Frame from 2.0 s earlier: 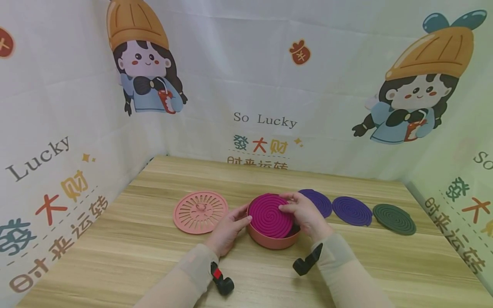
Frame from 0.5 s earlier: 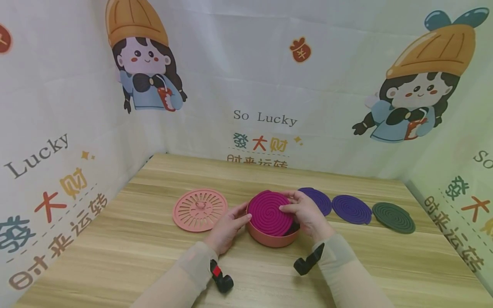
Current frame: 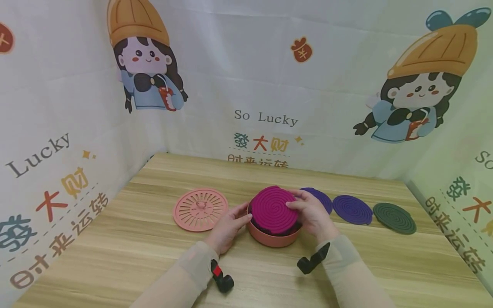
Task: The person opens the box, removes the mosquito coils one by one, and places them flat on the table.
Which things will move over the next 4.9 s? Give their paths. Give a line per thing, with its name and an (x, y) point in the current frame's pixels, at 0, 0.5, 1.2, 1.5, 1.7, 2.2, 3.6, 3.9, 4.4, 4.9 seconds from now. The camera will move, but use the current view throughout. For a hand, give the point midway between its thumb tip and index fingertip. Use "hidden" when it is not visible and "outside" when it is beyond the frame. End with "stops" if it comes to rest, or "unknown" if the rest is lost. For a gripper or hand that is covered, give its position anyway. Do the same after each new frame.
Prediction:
magenta mosquito coil: (275, 210) (290, 205) (319, 209) (327, 213) (331, 216) (333, 226) (327, 237) stops
right hand: (277, 195) (292, 192) (318, 196) (326, 201) (330, 203) (330, 212) (322, 222) stops

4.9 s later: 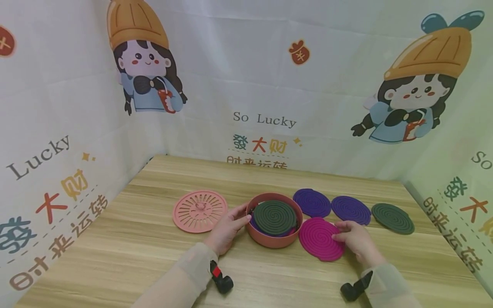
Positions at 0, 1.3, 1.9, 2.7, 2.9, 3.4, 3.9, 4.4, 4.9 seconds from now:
right hand: (322, 226) (324, 226) (308, 205) (279, 195) (277, 196) (273, 198) stops

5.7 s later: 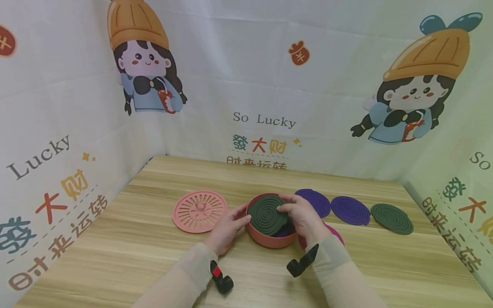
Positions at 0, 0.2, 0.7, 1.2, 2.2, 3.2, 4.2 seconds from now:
dark green mosquito coil: (269, 216) (269, 216) (270, 216) (273, 214) (306, 209) (356, 234) (370, 248)
right hand: (270, 198) (271, 199) (273, 200) (277, 200) (308, 200) (354, 221) (363, 232)

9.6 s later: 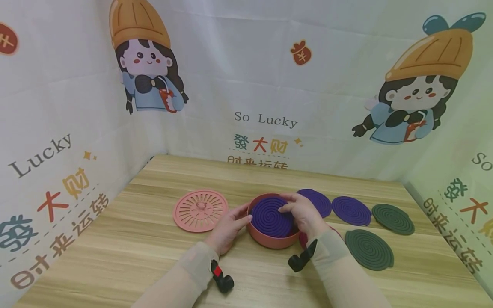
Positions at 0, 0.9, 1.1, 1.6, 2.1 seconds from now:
purple mosquito coil: (273, 217) (274, 214) (277, 210) (292, 208) (318, 210)
right hand: (272, 199) (275, 196) (279, 193) (293, 192) (316, 197)

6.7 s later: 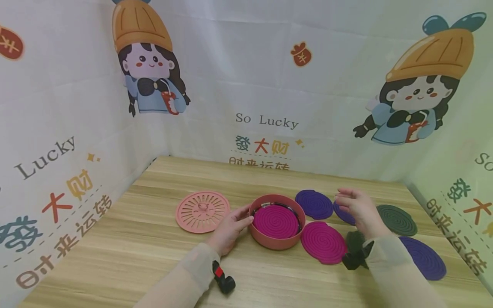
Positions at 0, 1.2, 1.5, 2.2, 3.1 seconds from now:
right hand: (324, 191) (272, 199) (271, 200) (270, 202) (272, 197)

